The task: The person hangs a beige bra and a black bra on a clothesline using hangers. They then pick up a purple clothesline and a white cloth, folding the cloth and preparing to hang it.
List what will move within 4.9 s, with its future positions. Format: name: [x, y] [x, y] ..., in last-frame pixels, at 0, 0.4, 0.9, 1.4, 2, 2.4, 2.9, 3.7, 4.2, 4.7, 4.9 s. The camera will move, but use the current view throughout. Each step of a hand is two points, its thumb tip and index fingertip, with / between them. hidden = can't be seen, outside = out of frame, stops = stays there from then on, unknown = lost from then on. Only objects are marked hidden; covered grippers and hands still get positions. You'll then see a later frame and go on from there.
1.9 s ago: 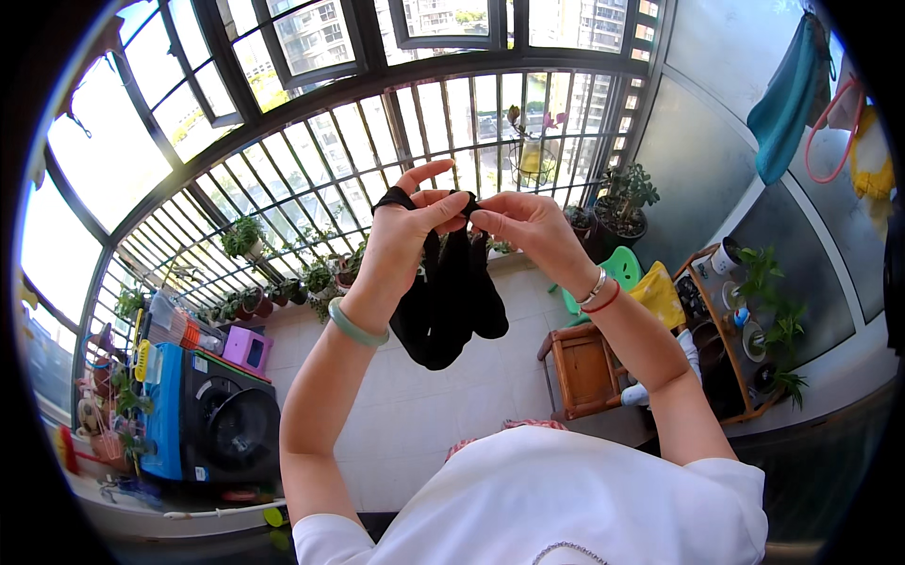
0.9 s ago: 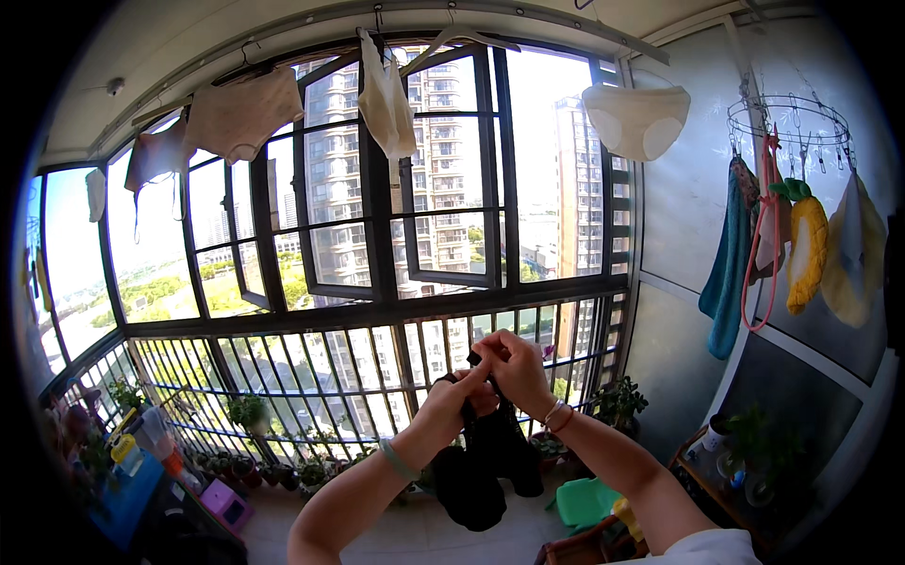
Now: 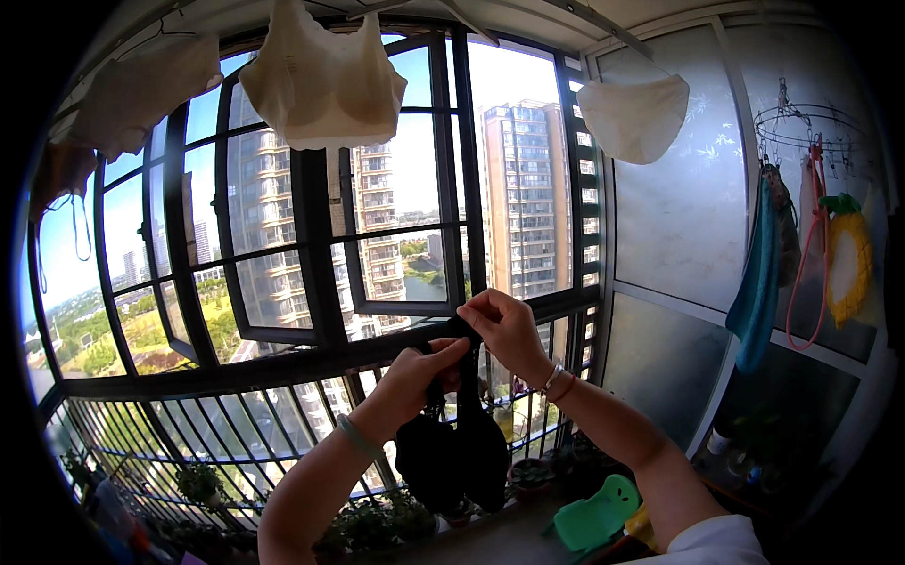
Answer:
black bra: [452, 452] [424, 396] [422, 377] [397, 398] [432, 448] [446, 466] [477, 472] [500, 465] [501, 457] [505, 462] [498, 468]
white wooden hanger: [470, 20] [470, 20] hidden hidden [453, 310] [450, 326] [522, 362] [529, 374] [543, 369] [528, 360] [508, 352]
left hand: [461, 339]/[463, 356] [432, 271]/[435, 279] [423, 251]/[423, 262] [413, 274]/[415, 279] [432, 357]/[439, 360] [444, 380]/[455, 385] [401, 377]/[429, 401] [459, 364]/[462, 400] [458, 367]/[461, 383] [473, 378]/[471, 380] [454, 373]/[455, 376]
right hand: [460, 312]/[467, 316] [471, 167]/[471, 168] outside [430, 2]/[433, 8] [482, 365]/[463, 385] [478, 379]/[462, 399] [555, 400]/[544, 419] [566, 402]/[559, 423] [580, 401]/[569, 422] [584, 385]/[565, 401] [595, 382]/[583, 377]

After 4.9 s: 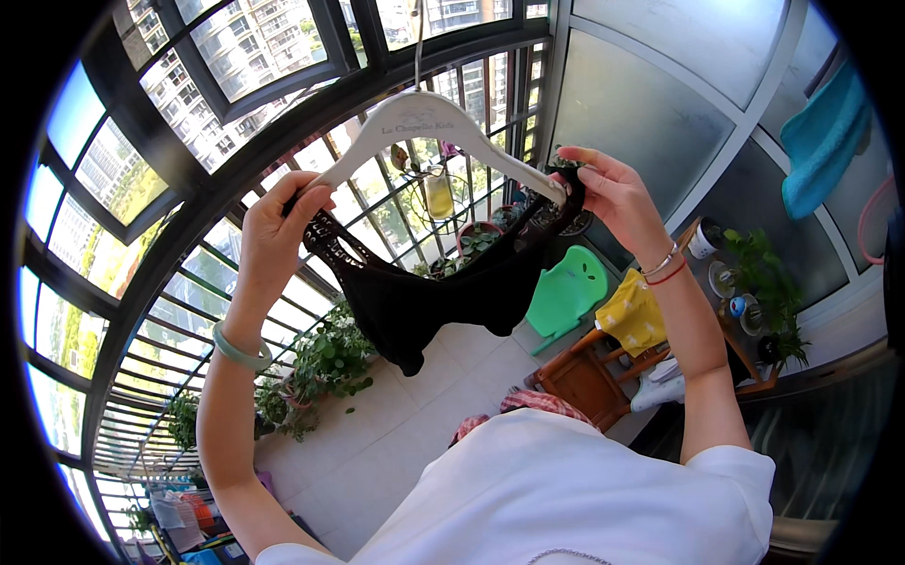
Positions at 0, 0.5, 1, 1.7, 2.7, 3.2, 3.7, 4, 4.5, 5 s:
black bra: [441, 299] [465, 254] [455, 291] [507, 101] hidden hidden hidden hidden hidden hidden
white wooden hanger: [419, 116] [434, 110] [415, 34] hidden hidden hidden hidden hidden hidden hidden
left hand: [322, 187]/[329, 186] [334, 177]/[341, 169] [305, 131]/[318, 123] outside unknown
right hand: [584, 164]/[560, 152] [583, 124]/[554, 96] [609, 120]/[583, 110] unknown

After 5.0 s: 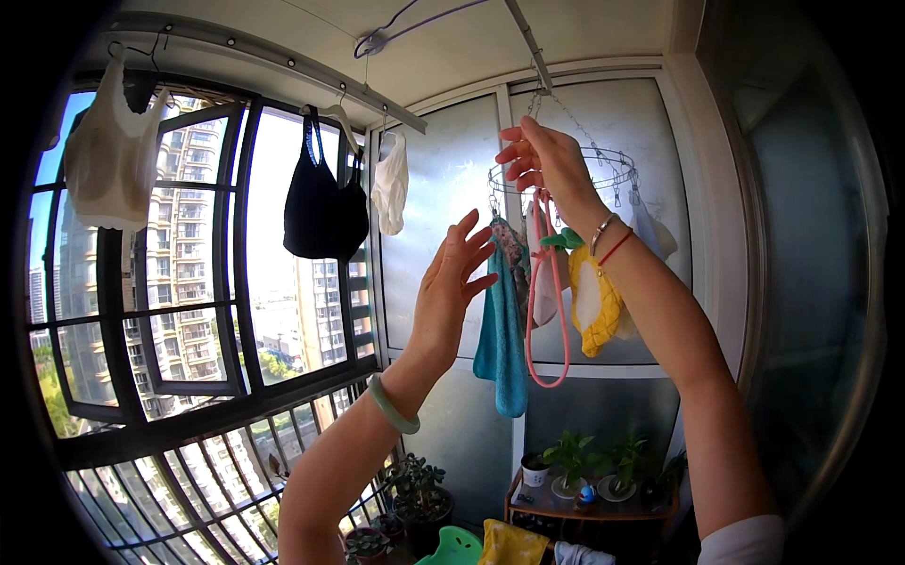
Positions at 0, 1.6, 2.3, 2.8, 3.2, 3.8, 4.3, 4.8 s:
left hand: [451, 224]/[473, 214] [200, 399]/[236, 404] [133, 528]/[154, 521] unknown

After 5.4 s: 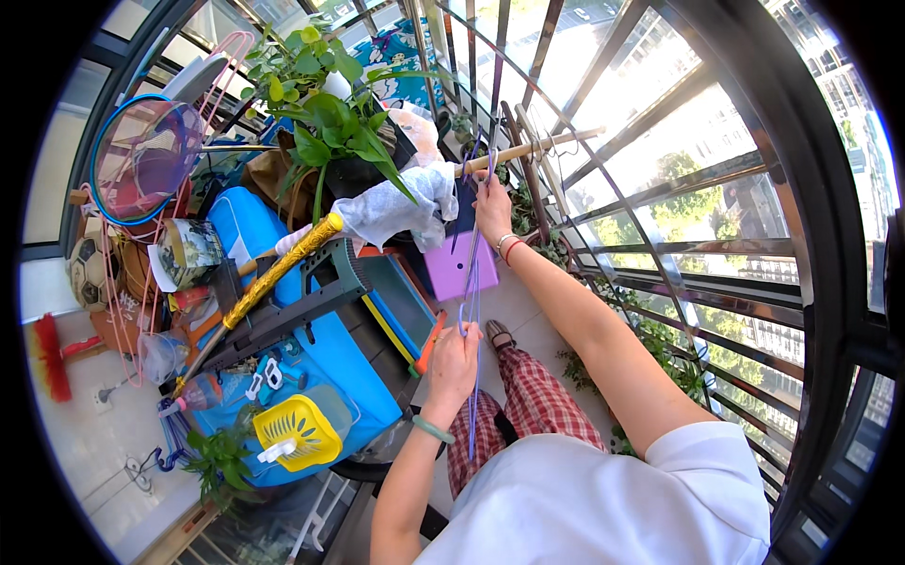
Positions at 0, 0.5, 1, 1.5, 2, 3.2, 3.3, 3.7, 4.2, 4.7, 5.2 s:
purple wire hangers: [474, 353] [487, 374] [464, 359] [474, 325] [470, 319] [482, 409] [481, 433] [445, 561] outside outside [344, 546]
left hand: [474, 328]/[473, 338] [486, 373]/[491, 403] [474, 352]/[485, 349] [475, 327]/[497, 330] [470, 329]/[489, 340] [490, 459]/[496, 464] [486, 483]/[493, 486] outside outside outside outside
right hand: [480, 182]/[480, 176] [506, 172]/[503, 182] [510, 224]/[513, 229] [490, 347]/[487, 333] [459, 177]/[455, 156] [507, 442]/[504, 435] [493, 472]/[492, 465] outside/[460, 564] outside outside [335, 546]/[341, 549]

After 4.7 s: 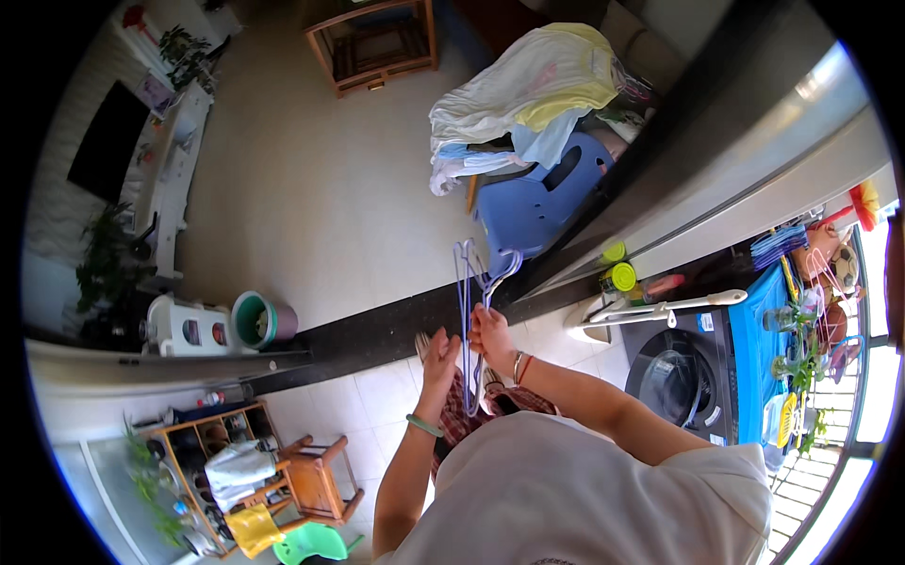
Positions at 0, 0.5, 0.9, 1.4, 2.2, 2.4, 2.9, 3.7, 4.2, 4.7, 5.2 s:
purple wire hangers: [471, 314] [495, 239] [510, 216] [529, 243] [543, 238] stops
pale pink drawstring trousers: [450, 178] [450, 178] [450, 178] [450, 178] [463, 191] [461, 195] [461, 188] [469, 188] [466, 178] [461, 168] [460, 166]
left hand: [457, 339]/[443, 328] [418, 318]/[424, 321] [407, 328]/[412, 337] [428, 283]/[432, 293] [454, 183]/[451, 180] [453, 180]/[451, 181] [459, 169]/[459, 175] [438, 208]/[437, 220] [452, 197]/[451, 202] [441, 192]/[445, 183] [441, 185]/[443, 175]
right hand: [479, 303]/[477, 318] [506, 235]/[502, 244] [524, 226]/[520, 239] [539, 253]/[537, 255] [537, 255]/[540, 254] [490, 242]/[482, 245] [454, 227]/[441, 228] [452, 218]/[446, 217] [458, 220]/[458, 220] [446, 183]/[451, 176] [450, 183]/[452, 177]

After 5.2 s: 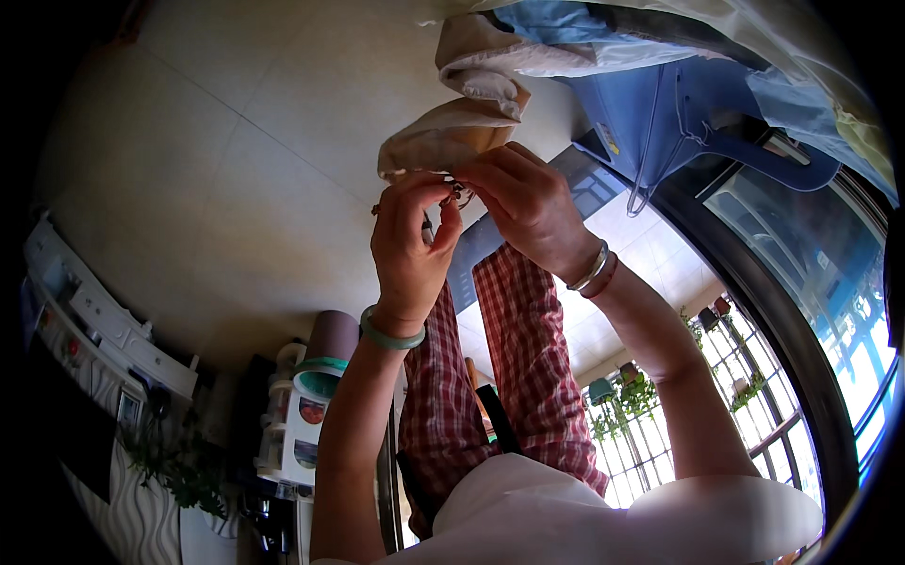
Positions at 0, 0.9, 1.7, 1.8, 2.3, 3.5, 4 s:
pale pink drawstring trousers: [467, 106] [484, 107] [485, 106] [496, 102] [476, 45] [364, 0] outside
left hand: [447, 199]/[442, 188] [491, 186]/[491, 181] [539, 183]/[530, 166] [542, 198]/[525, 175] [372, 233]/[387, 222] outside outside
right hand: [474, 185]/[470, 173] [510, 198]/[518, 187] [573, 244]/[573, 237] [587, 213]/[588, 208] [518, 130]/[523, 133] outside/[385, 1] outside

